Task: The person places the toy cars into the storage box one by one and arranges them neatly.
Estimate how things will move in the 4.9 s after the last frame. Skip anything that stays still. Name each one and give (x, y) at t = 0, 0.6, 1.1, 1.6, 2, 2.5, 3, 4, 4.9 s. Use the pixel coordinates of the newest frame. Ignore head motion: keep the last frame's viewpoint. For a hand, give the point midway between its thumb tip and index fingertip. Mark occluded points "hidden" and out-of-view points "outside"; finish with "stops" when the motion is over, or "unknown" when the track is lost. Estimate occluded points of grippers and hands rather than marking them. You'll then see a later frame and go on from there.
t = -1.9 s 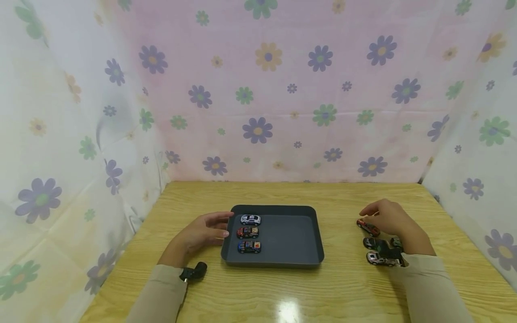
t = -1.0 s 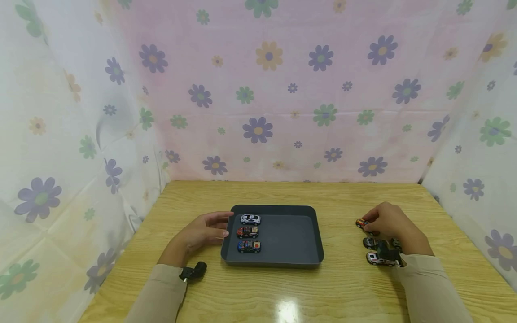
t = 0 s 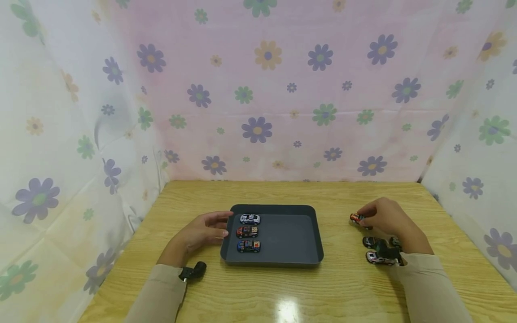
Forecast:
red and yellow toy car: (360, 221) (350, 215) (337, 211) (320, 208) (311, 210) (301, 212) (289, 213) (277, 218) (277, 221)
right hand: (352, 219) (343, 212) (331, 209) (314, 207) (305, 208) (294, 212) (282, 212) (271, 218) (270, 221)

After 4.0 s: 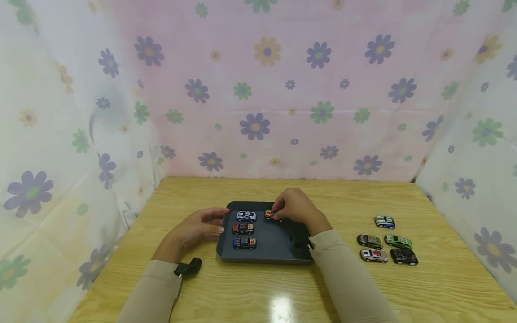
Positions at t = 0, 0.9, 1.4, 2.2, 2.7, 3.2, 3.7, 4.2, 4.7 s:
right hand: (268, 215) (266, 218) (268, 213) (313, 212) (349, 222) (365, 235) (367, 240) (364, 242) (361, 242)

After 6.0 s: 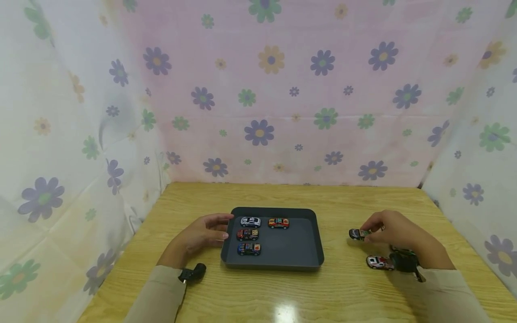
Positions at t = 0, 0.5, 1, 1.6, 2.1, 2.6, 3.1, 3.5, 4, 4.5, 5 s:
black and olive toy car: (360, 234) (351, 225) (337, 216) (322, 210) (309, 205) (294, 210) (285, 220) (281, 225) (280, 230) (278, 234) (278, 235)
right hand: (356, 236) (348, 226) (334, 217) (319, 211) (306, 208) (291, 212) (281, 221) (276, 226) (274, 231) (274, 234) (273, 235)

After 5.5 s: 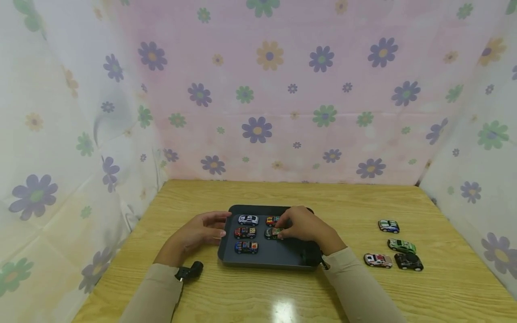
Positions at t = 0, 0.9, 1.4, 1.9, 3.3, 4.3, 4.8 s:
white and red toy car: (378, 260) (378, 260) (378, 260) (378, 260) (375, 258) (347, 243) (327, 235)
right hand: (271, 233) (286, 225) (312, 226) (341, 237) (370, 261) (342, 245) (323, 237)

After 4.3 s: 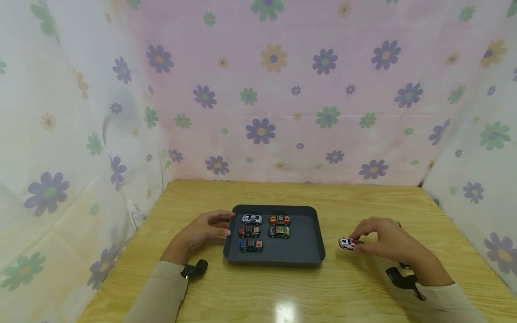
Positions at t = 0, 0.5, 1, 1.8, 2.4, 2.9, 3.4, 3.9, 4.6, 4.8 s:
white and red toy car: (351, 244) (332, 236) (320, 231) (292, 224) (282, 236) (280, 241) (279, 243) stops
right hand: (345, 245) (326, 238) (315, 233) (288, 227) (277, 237) (275, 241) (274, 243) (274, 244) (278, 236) (283, 230)

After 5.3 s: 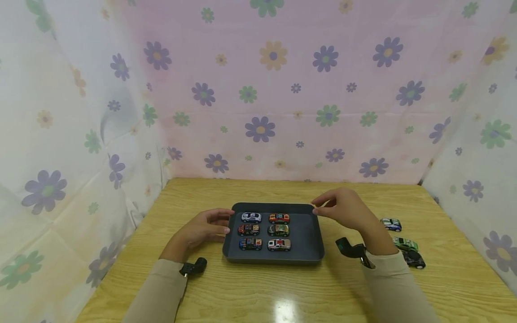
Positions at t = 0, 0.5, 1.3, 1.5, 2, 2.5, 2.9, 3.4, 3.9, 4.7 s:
white, blue and green toy car: (391, 224) (391, 224) (391, 224) (391, 225) (390, 225) (389, 224) (382, 218) (372, 211) (360, 206) (336, 204)
right hand: (308, 208) (352, 198) (390, 219) (390, 222) (389, 223) (387, 221) (379, 214) (368, 208) (356, 202) (332, 200)

